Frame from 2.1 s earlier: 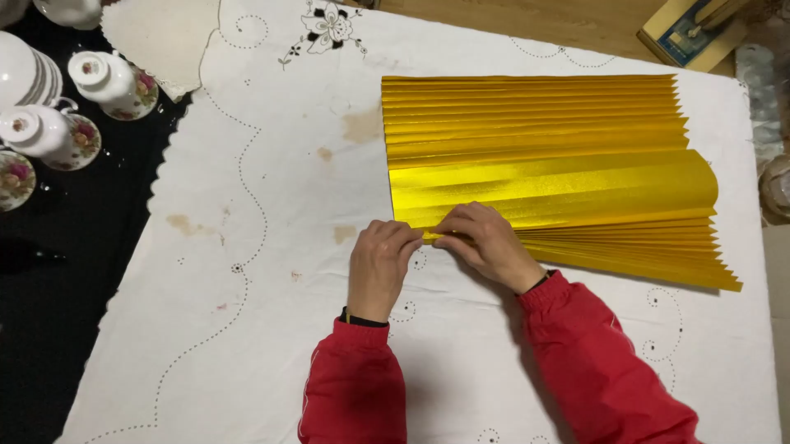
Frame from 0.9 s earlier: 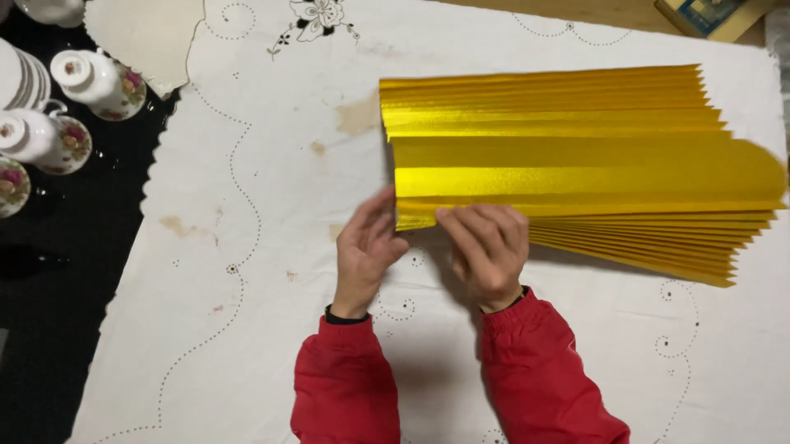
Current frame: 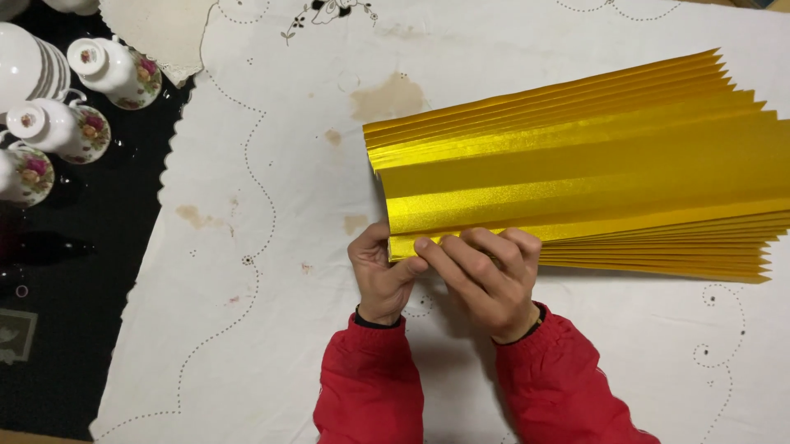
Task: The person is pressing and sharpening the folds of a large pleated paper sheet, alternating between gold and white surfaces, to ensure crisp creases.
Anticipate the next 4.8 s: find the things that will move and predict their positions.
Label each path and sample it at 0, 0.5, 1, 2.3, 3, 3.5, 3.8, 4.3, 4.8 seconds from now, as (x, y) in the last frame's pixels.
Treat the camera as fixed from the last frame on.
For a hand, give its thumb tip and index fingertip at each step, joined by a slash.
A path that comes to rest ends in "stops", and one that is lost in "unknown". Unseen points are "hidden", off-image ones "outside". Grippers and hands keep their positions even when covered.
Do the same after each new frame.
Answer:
pleated gold paper sheet: (574, 170) (563, 168) (557, 167) (545, 179) (535, 175) (541, 177) (554, 192) stops
left hand: (424, 262)/(406, 230) (426, 267)/(408, 243) (421, 263)/(399, 250) (428, 268)/(401, 211) (400, 242)/(351, 207) (395, 259)/(378, 213) (404, 276)/(384, 225) (393, 277)/(389, 235) (392, 281)/(387, 253)
right hand: (438, 249)/(422, 245) (437, 257)/(421, 247) (425, 255)/(426, 246) (432, 250)/(430, 246) (408, 337)/(423, 333) (459, 285)/(464, 264) (458, 281)/(468, 236) (460, 276)/(475, 239) (470, 250)/(491, 213)

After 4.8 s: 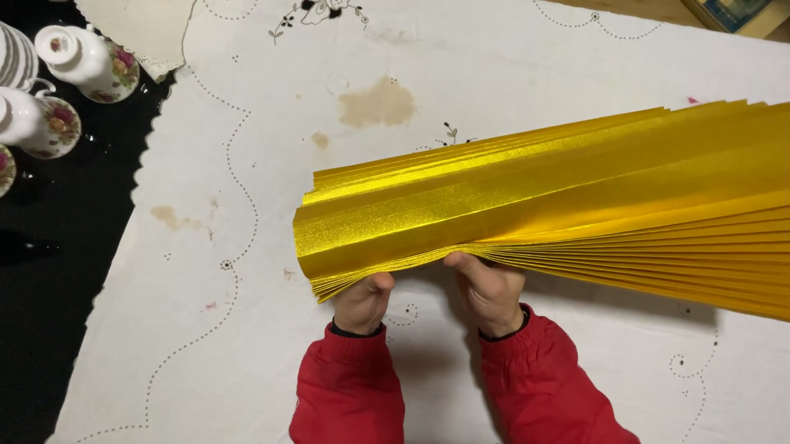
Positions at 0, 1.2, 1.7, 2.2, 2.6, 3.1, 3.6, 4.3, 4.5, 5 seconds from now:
pleated gold paper sheet: (548, 201) (545, 188) (566, 199) (560, 193) (568, 190) (580, 186) (572, 211) (550, 202) (551, 202) (537, 203)
left hand: (379, 286)/(375, 258) (385, 273)/(368, 235) (396, 262)/(376, 234) (383, 261)/(363, 234) (398, 265)/(376, 236) (406, 252)/(387, 227) (415, 250)/(393, 232) (380, 249)/(332, 201) (382, 249)/(326, 199) (398, 250)/(378, 224)
right hand: (461, 257)/(482, 220) (462, 247)/(479, 209) (463, 246)/(470, 221) (459, 245)/(464, 223) (459, 249)/(463, 227) (454, 255)/(459, 234) (430, 270)/(436, 250) (449, 265)/(458, 232) (454, 259)/(462, 231) (437, 250)/(441, 223)

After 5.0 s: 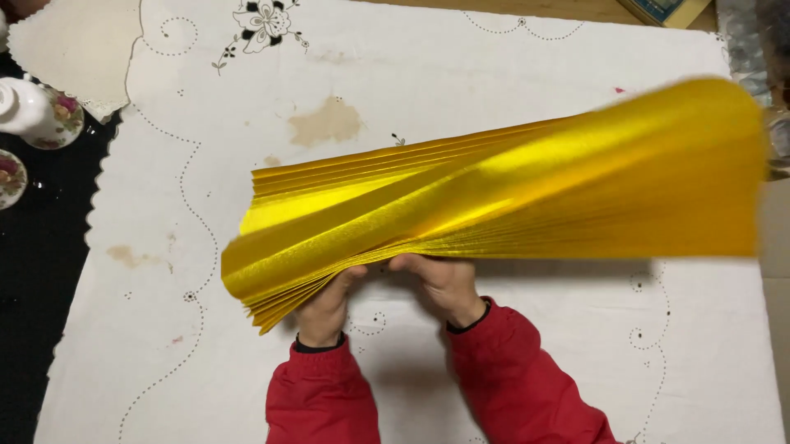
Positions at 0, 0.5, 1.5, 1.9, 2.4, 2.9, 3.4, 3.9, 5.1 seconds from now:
pleated gold paper sheet: (481, 203) (465, 198) (442, 201) (439, 203) (439, 213) (415, 220) (390, 207) (375, 210) (412, 187)
left hand: (356, 264)/(332, 241) (350, 281)/(346, 264) (345, 282)/(324, 255) (348, 291)/(327, 268) (348, 275)/(322, 250) (364, 267)/(367, 249) (366, 251)/(362, 231) (365, 278)/(368, 264) (436, 234)/(403, 211)
right hand: (395, 259)/(396, 233) (421, 254)/(429, 212) (437, 281)/(434, 255) (418, 248)/(425, 205) (422, 258)/(432, 224) (386, 262)/(381, 236) (450, 271)/(446, 244) (422, 229)/(432, 180) (514, 215)/(502, 168)

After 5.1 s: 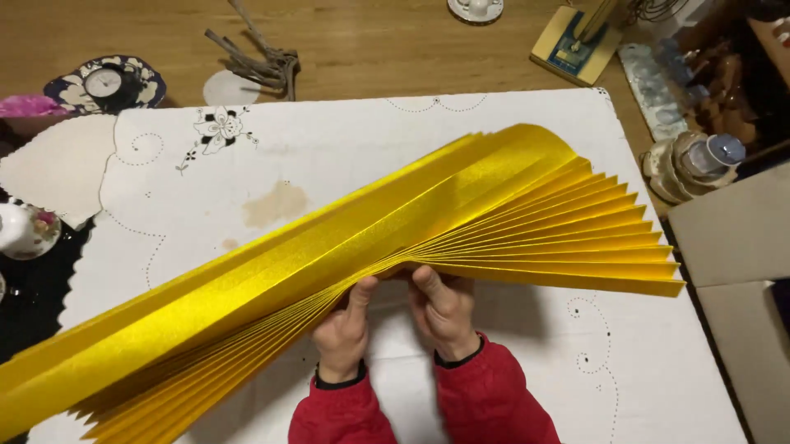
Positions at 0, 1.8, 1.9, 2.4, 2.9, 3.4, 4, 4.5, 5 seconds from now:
pleated gold paper sheet: (346, 253) (309, 290) (302, 297) (294, 297) (294, 305) (294, 303) (251, 254) (272, 258) (266, 259)
left hand: (375, 290)/(346, 273) (393, 310)/(398, 309) (390, 323)/(383, 316) (378, 336)/(380, 329) (366, 356)/(372, 334) (335, 326)/(295, 278) (346, 259)/(306, 232) (355, 276)/(312, 246) (353, 273)/(313, 248)
right hand: (425, 267)/(418, 228) (423, 272)/(413, 271) (432, 263)/(419, 269) (488, 248)/(450, 237) (468, 298)/(455, 260) (607, 250)/(522, 189) (495, 237)/(483, 236) (534, 237)/(539, 268) (503, 285)/(523, 233)

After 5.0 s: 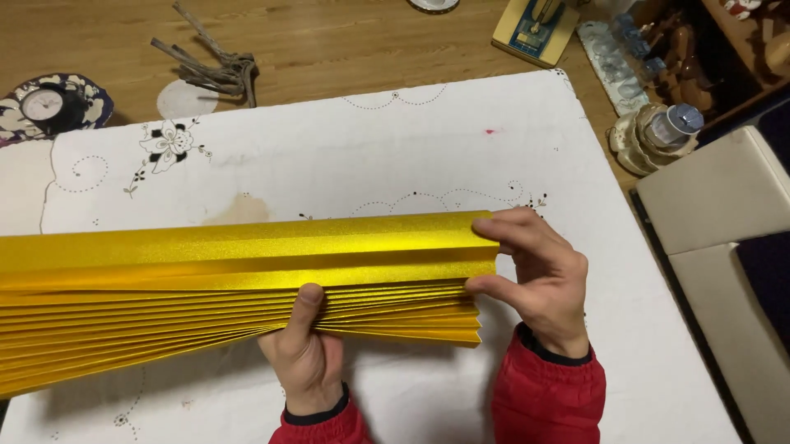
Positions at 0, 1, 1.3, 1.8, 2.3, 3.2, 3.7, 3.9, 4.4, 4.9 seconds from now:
pleated gold paper sheet: (216, 284) (197, 279) (213, 290) (238, 344) (277, 345) (268, 352) (290, 341) (292, 338) (295, 333) (307, 335)
left hand: (316, 286)/(272, 264) (362, 278)/(348, 322) (401, 283)/(389, 291) (397, 286)/(399, 270) (465, 293)/(460, 301) (413, 306)/(407, 281) (452, 325)/(452, 310) (453, 331)/(450, 312) (453, 348)/(465, 337) (443, 325)/(444, 313)
right hand: (469, 284)/(484, 229) (432, 260)/(421, 240) (451, 232)/(440, 221) (433, 280)/(419, 269) (532, 294)/(510, 276) (515, 284)/(518, 281) (524, 325)/(563, 304) (534, 330)/(568, 312) (558, 326)/(571, 324) (511, 348)/(527, 312)

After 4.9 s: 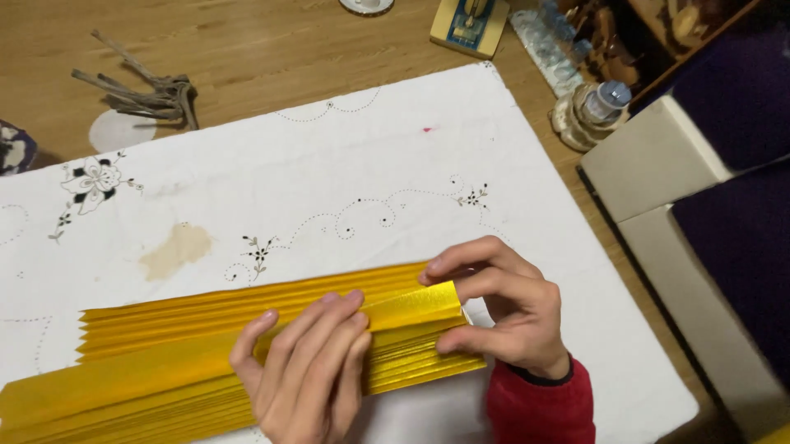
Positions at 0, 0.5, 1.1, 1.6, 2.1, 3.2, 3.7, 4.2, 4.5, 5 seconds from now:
pleated gold paper sheet: (225, 364) (232, 367) (212, 371) (228, 362) (247, 367) (224, 391) (222, 408) (219, 399) (216, 391) (226, 369)
left hand: (364, 331)/(367, 318) (344, 314)/(354, 308) (369, 327)/(359, 318) (386, 351)/(377, 334) (383, 368)/(405, 351) (395, 377)/(401, 365) (385, 395)/(407, 363) (408, 352)/(401, 340) (400, 323)/(390, 318) (383, 291)/(375, 286)
right hand: (437, 342)/(450, 305) (431, 336)/(434, 317) (449, 311)/(444, 278) (442, 327)/(444, 317) (452, 365)/(435, 321) (441, 369)/(437, 362) (437, 379)/(427, 367) (430, 348)/(432, 340) (413, 321)/(407, 315) (409, 278)/(402, 275)

